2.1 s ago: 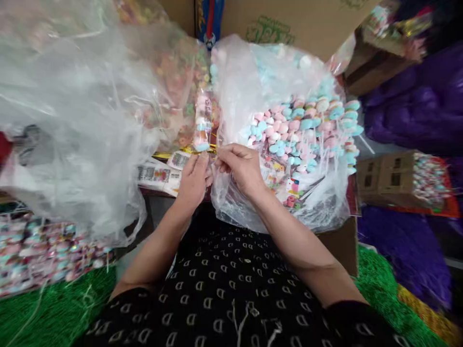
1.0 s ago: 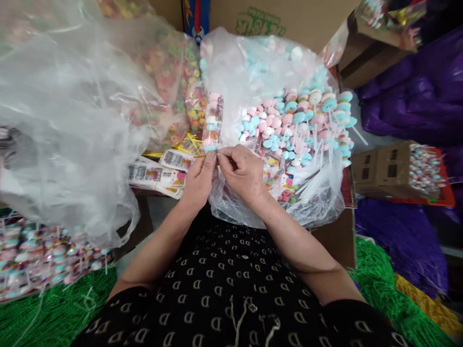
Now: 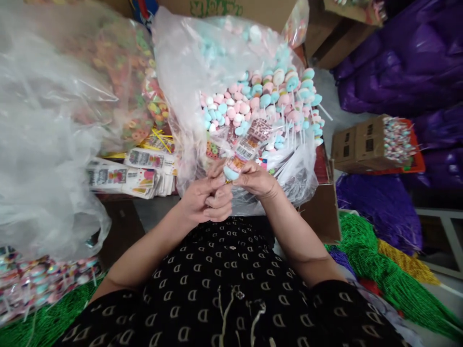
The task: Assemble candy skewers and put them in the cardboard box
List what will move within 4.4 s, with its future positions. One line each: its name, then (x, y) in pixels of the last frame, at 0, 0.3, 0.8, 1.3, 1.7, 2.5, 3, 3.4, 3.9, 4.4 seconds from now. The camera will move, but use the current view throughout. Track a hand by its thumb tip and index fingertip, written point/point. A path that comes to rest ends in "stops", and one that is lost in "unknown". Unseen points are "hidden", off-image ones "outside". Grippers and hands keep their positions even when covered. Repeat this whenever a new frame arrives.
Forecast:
wrapped marshmallow candy skewer: (242, 154) (239, 148) (241, 153) (231, 142) (233, 139) (233, 140) (233, 143) (236, 145) stops
gold twist tie: (227, 181) (227, 177) (230, 183) (225, 167) (224, 163) (228, 162) (227, 163) (233, 160) (232, 162) (233, 165)
left hand: (232, 176)/(213, 197) (232, 169)/(216, 194) (234, 176)/(216, 199) (224, 160)/(221, 178) (225, 156)/(220, 168) (223, 163)/(223, 161) (225, 165)/(224, 163) (229, 163)/(225, 169) (229, 163)/(228, 168) (232, 168)/(230, 171)
right hand: (231, 183)/(218, 180) (229, 174)/(222, 175) (229, 175)/(220, 179) (229, 161)/(228, 172) (230, 157)/(229, 167) (228, 164)/(223, 163) (231, 165)/(227, 165) (237, 156)/(236, 159) (238, 160)/(237, 161) (237, 161)/(240, 165)

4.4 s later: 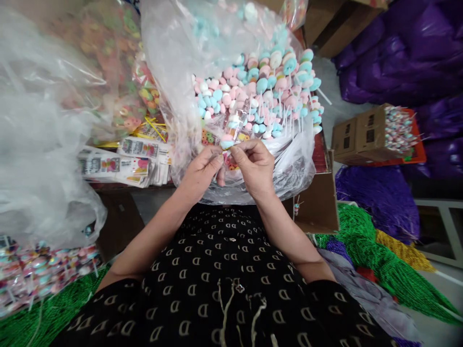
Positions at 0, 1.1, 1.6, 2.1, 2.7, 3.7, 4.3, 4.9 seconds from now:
wrapped marshmallow candy skewer: (231, 129) (235, 137) (236, 138) (243, 145) (238, 157) (231, 154) (233, 157) (237, 154)
gold twist tie: (227, 151) (228, 157) (228, 158) (228, 169) hidden hidden (218, 169) (219, 169)
left hand: (226, 154)/(225, 158) (236, 158)/(226, 164) (230, 159)/(228, 162) (228, 169)/(228, 171) (227, 166)/(227, 168) (218, 166)/(219, 166) (219, 168)/(221, 167) (219, 167)/(217, 169)
right hand: (231, 147)/(235, 151) (232, 154)/(235, 160) (234, 157)/(237, 161) (262, 136)/(259, 121) (259, 163)/(256, 148) (251, 151)/(245, 145) (250, 151)/(243, 152) (263, 143)/(258, 144)

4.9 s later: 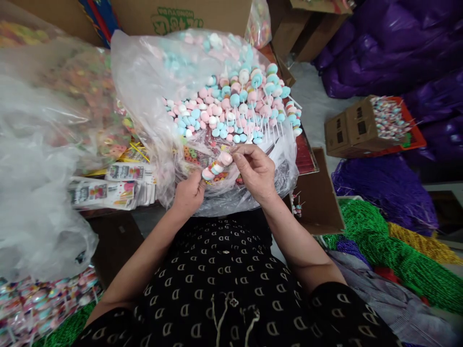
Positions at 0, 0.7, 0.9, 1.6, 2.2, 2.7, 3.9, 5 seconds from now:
wrapped marshmallow candy skewer: (217, 167) (209, 151) (215, 167) (215, 180) (217, 181) (217, 179) (219, 171) (218, 180)
left hand: (204, 180)/(203, 183) (208, 171)/(211, 177) (207, 177)/(209, 180) (205, 181)/(206, 177) (207, 180)/(207, 179) (208, 179)/(208, 180) (211, 182)/(209, 187) (210, 184)/(217, 174)
right hand: (235, 156)/(232, 157) (230, 164)/(226, 158) (251, 154)/(233, 152) (231, 179)/(221, 171) (229, 178)/(225, 175) (224, 178)/(225, 176) (215, 173)/(210, 175) (218, 185)/(207, 179)

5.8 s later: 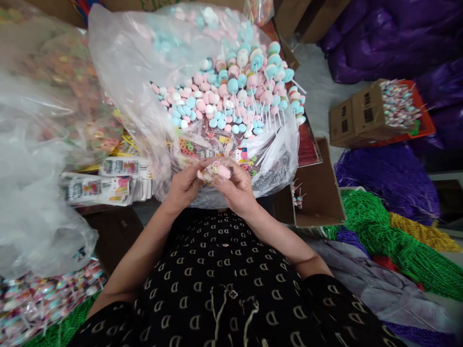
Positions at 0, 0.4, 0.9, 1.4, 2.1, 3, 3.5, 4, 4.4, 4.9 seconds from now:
wrapped marshmallow candy skewer: (214, 173) (212, 168) (213, 166) (198, 140) (223, 128) (213, 142) (205, 140) (196, 133) (216, 146) (207, 132)
gold twist tie: hidden (207, 182) (207, 181) (210, 176) (216, 166) (222, 170) (219, 166) (214, 162) hidden hidden
left hand: (206, 177)/(212, 166) (206, 176)/(205, 180) (208, 175)/(204, 181) (205, 160)/(211, 163) (222, 157)/(217, 171) (224, 164)/(214, 177) (217, 150)/(223, 154) (214, 147)/(215, 162) (220, 168)/(223, 180) (208, 158)/(209, 171)
right hand: (212, 176)/(204, 168) (218, 159)/(205, 158) (224, 157)/(209, 146) (226, 163)/(221, 153) (216, 177)/(216, 179) (225, 170)/(215, 157) (223, 171)/(213, 160) (225, 163)/(214, 161) (210, 164)/(199, 152) (194, 147)/(191, 133)

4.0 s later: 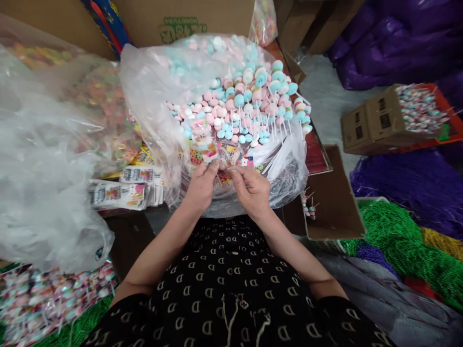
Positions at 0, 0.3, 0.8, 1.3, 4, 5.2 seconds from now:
wrapped marshmallow candy skewer: (205, 145) (223, 155) (215, 144) hidden (222, 149) (234, 156)
gold twist tie: (221, 171) hidden hidden hidden (222, 167) (238, 179)
left hand: (221, 157)/(222, 170) (226, 176)/(229, 188) (215, 167)/(217, 179) unknown
right hand: (231, 171)/(221, 169) (217, 173)/(207, 162) (203, 157)/(200, 144) (199, 147)/(195, 138) (227, 169)/(224, 172) (225, 177)/(218, 172)

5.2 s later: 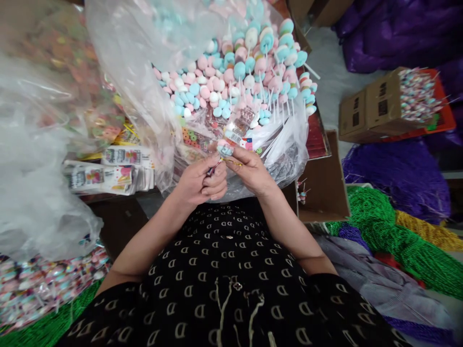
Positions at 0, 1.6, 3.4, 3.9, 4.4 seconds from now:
wrapped marshmallow candy skewer: (233, 135) (235, 140) (228, 128) (236, 134) (239, 128)
gold twist tie: (236, 162) hidden (223, 151) (229, 157) (234, 152)
left hand: (221, 149)/(214, 174) (220, 152)/(218, 175) (225, 146)/(217, 162) unknown

